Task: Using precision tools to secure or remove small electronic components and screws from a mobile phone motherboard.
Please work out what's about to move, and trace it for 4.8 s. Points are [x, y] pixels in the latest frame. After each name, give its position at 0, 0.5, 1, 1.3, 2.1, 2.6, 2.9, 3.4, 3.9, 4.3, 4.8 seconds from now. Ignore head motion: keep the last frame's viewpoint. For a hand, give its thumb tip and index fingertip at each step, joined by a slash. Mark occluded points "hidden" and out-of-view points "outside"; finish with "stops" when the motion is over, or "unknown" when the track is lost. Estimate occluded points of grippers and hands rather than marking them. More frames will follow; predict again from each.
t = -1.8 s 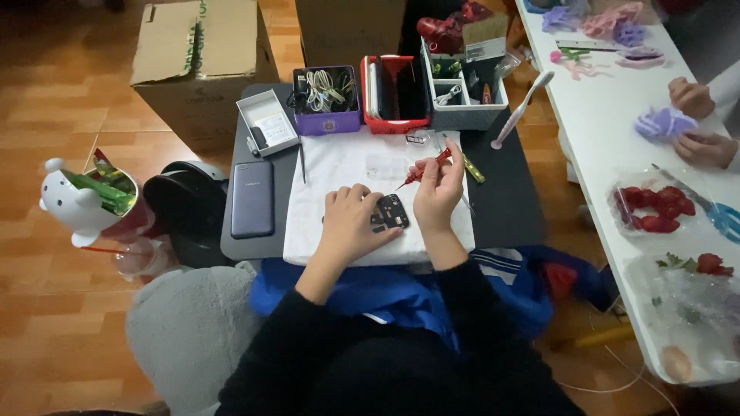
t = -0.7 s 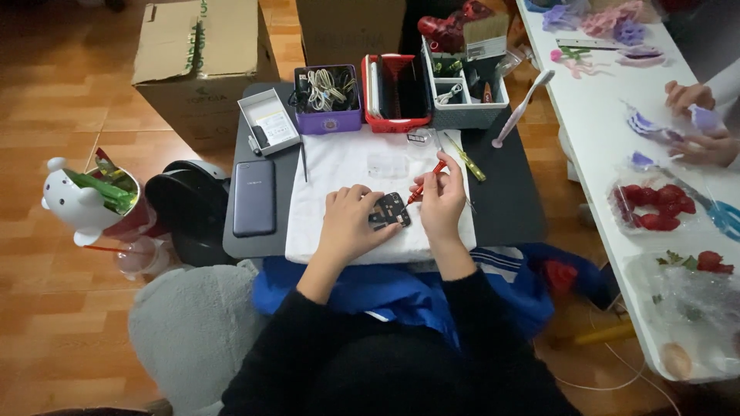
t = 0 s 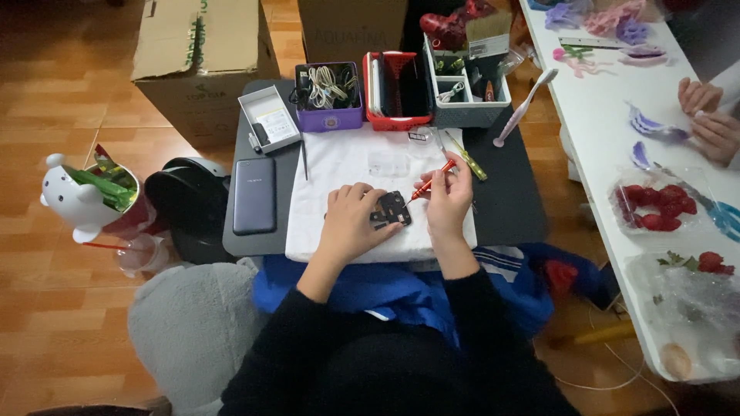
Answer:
red precision screwdriver: [430, 181] [425, 186] [415, 182] [416, 187] [447, 203] [448, 203] [449, 202] [449, 201] [447, 202] [437, 227] [433, 215]
black motherboard cover plate: [393, 209] [393, 209] [394, 207] [395, 210] [429, 172] [434, 169] [436, 168] [440, 163] [435, 163] [397, 192] [250, 122]
left hand: [396, 227]/[383, 194] [393, 220]/[385, 191] [389, 220]/[387, 193] [389, 221]/[388, 193] [409, 232]/[403, 232] [372, 164]/[370, 162] [377, 164]/[378, 146] [377, 174]/[374, 167] [379, 177]/[376, 165] [395, 207]/[391, 194] [258, 130]/[239, 111]
right hand: [441, 171]/[451, 154] [406, 189]/[407, 178] [393, 188]/[394, 190] [392, 191]/[394, 190] [449, 169]/[447, 169] [453, 169]/[453, 170] [455, 169]/[454, 168] [456, 170]/[457, 168] [451, 169]/[453, 168] [415, 190]/[418, 186] [417, 189]/[410, 177]

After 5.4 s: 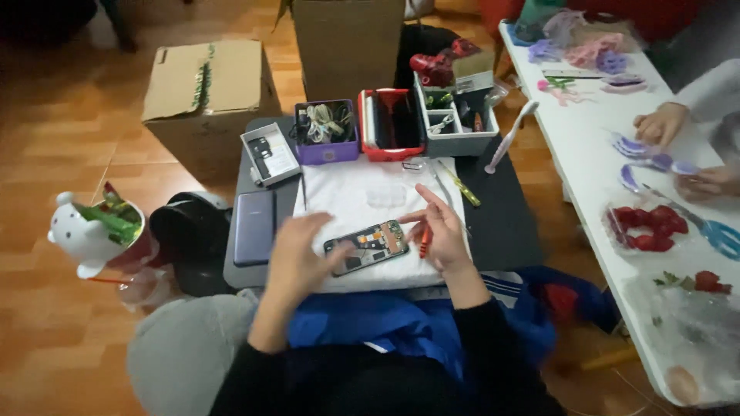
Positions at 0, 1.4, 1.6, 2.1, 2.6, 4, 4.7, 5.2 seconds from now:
red precision screwdriver: [424, 240] [399, 250] stops
left hand: [349, 249]/[335, 219] [373, 264]/[347, 233] stops
right hand: [428, 204]/[420, 187] [385, 216]/[384, 215] [386, 218]/[387, 217] [386, 222]/[386, 221] [388, 220]/[385, 217] [399, 227]/[397, 222] [391, 236]/[394, 233] [392, 235]/[391, 231]

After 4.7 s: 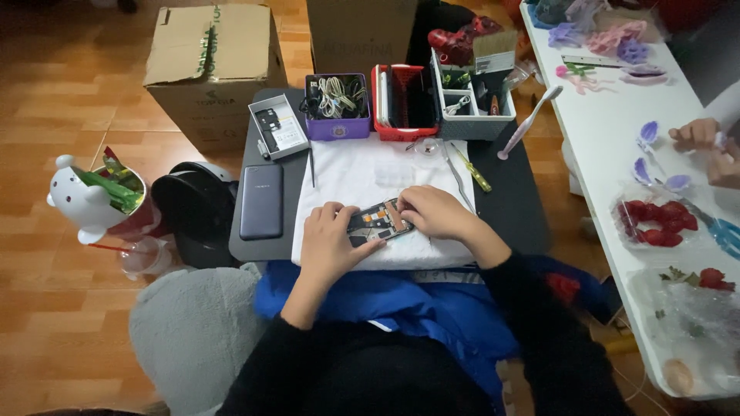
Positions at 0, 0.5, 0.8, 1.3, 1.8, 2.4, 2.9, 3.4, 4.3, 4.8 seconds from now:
right hand: [401, 216]/[403, 214] [402, 216]/[401, 211] [401, 215]/[405, 214] [427, 141]/[426, 141] [408, 147]/[410, 151] [433, 142]/[432, 141] [421, 159]/[422, 156] [388, 213]/[389, 209] [393, 225]/[396, 223] [392, 224]/[395, 223]

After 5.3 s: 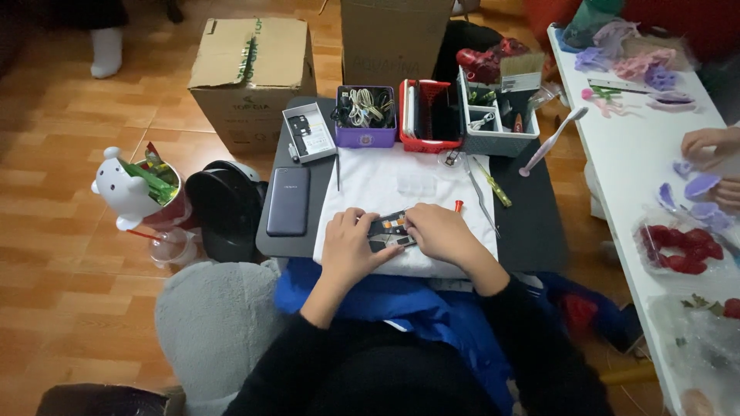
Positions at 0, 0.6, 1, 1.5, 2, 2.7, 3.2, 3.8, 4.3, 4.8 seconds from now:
opened phone chassis: [386, 232] [385, 232] [385, 233] [393, 232] [407, 229] [407, 227] [410, 227] [397, 228] [396, 228] [387, 232]
left hand: [399, 249]/[375, 218] [399, 248]/[374, 218] [398, 248]/[375, 218] [386, 234]/[388, 227] [399, 233]/[395, 232] [404, 233]/[394, 232] [405, 227]/[398, 237] [358, 192]/[368, 209] [347, 194]/[354, 208] [368, 211]/[374, 213]
right hand: [408, 231]/[412, 232] [408, 234]/[413, 232] [408, 232]/[412, 231] [415, 231]/[414, 226] [417, 229]/[414, 225] [418, 230]/[414, 227] [419, 230]/[414, 226] [417, 229]/[412, 227] [416, 230]/[411, 227] [370, 227]/[365, 220]

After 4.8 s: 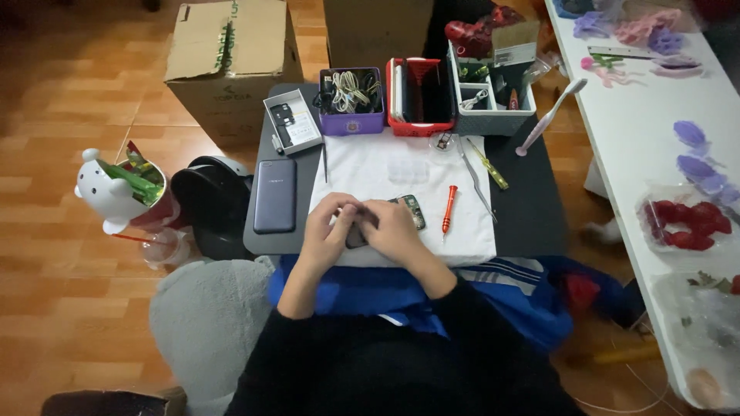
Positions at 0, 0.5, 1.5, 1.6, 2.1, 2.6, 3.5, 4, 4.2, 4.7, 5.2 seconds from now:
black flex ribbon cable: hidden [366, 212] [388, 221] [382, 212] [305, 126] [301, 120] stops
small black charging board: [356, 210] [355, 212] [353, 216] [354, 215] [347, 219] [345, 218] [326, 215] [310, 215] [298, 191] [289, 132] [302, 138]
left hand: [355, 203]/[362, 205] [353, 215]/[352, 211] [353, 216]/[350, 219] [355, 218]/[351, 219] [354, 223]/[350, 223] [342, 218]/[342, 219] [324, 208]/[330, 208] [305, 213]/[312, 206] [296, 191]/[294, 183] [297, 122]/[290, 123] [396, 220]/[392, 192]
right hand: [360, 219]/[354, 211] [366, 216]/[366, 210] [369, 215]/[369, 214] [369, 206]/[369, 207] [311, 143]/[311, 145] [337, 160]/[329, 153] [435, 188]/[429, 182] [434, 189]/[429, 183] [434, 187]/[428, 182] [429, 187]/[423, 183] [451, 196]/[449, 189]

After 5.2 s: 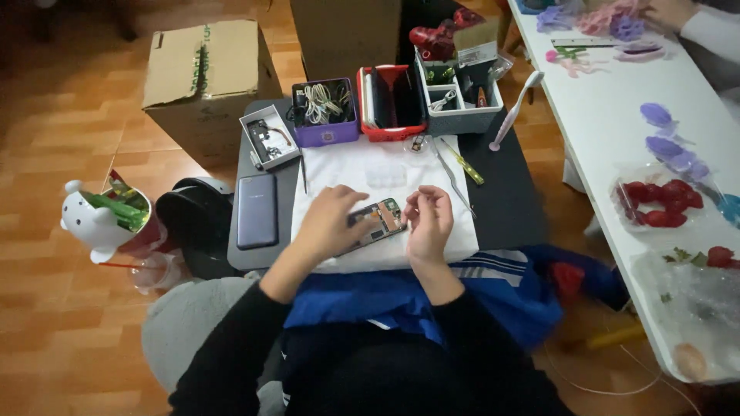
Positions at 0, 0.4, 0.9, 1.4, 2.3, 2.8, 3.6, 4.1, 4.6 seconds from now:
copper-shielded motherboard: [390, 215] [390, 215] [390, 215] [390, 216] [390, 217] [390, 215] [306, 163] [273, 143] [273, 143]
left hand: [372, 224]/[366, 197] [371, 218]/[371, 212] [373, 211]/[373, 210] [369, 215]/[374, 211] [370, 214]/[375, 215] [378, 209]/[381, 199] [303, 156]/[287, 143] [262, 141]/[264, 123] [358, 251]/[350, 205]
right hand: [423, 195]/[421, 190] [435, 205]/[433, 200] [420, 213]/[414, 210] [400, 226]/[400, 215] [395, 227]/[400, 215] [394, 228]/[400, 215] [404, 221]/[407, 203] [403, 221]/[404, 209] [410, 215]/[409, 202]

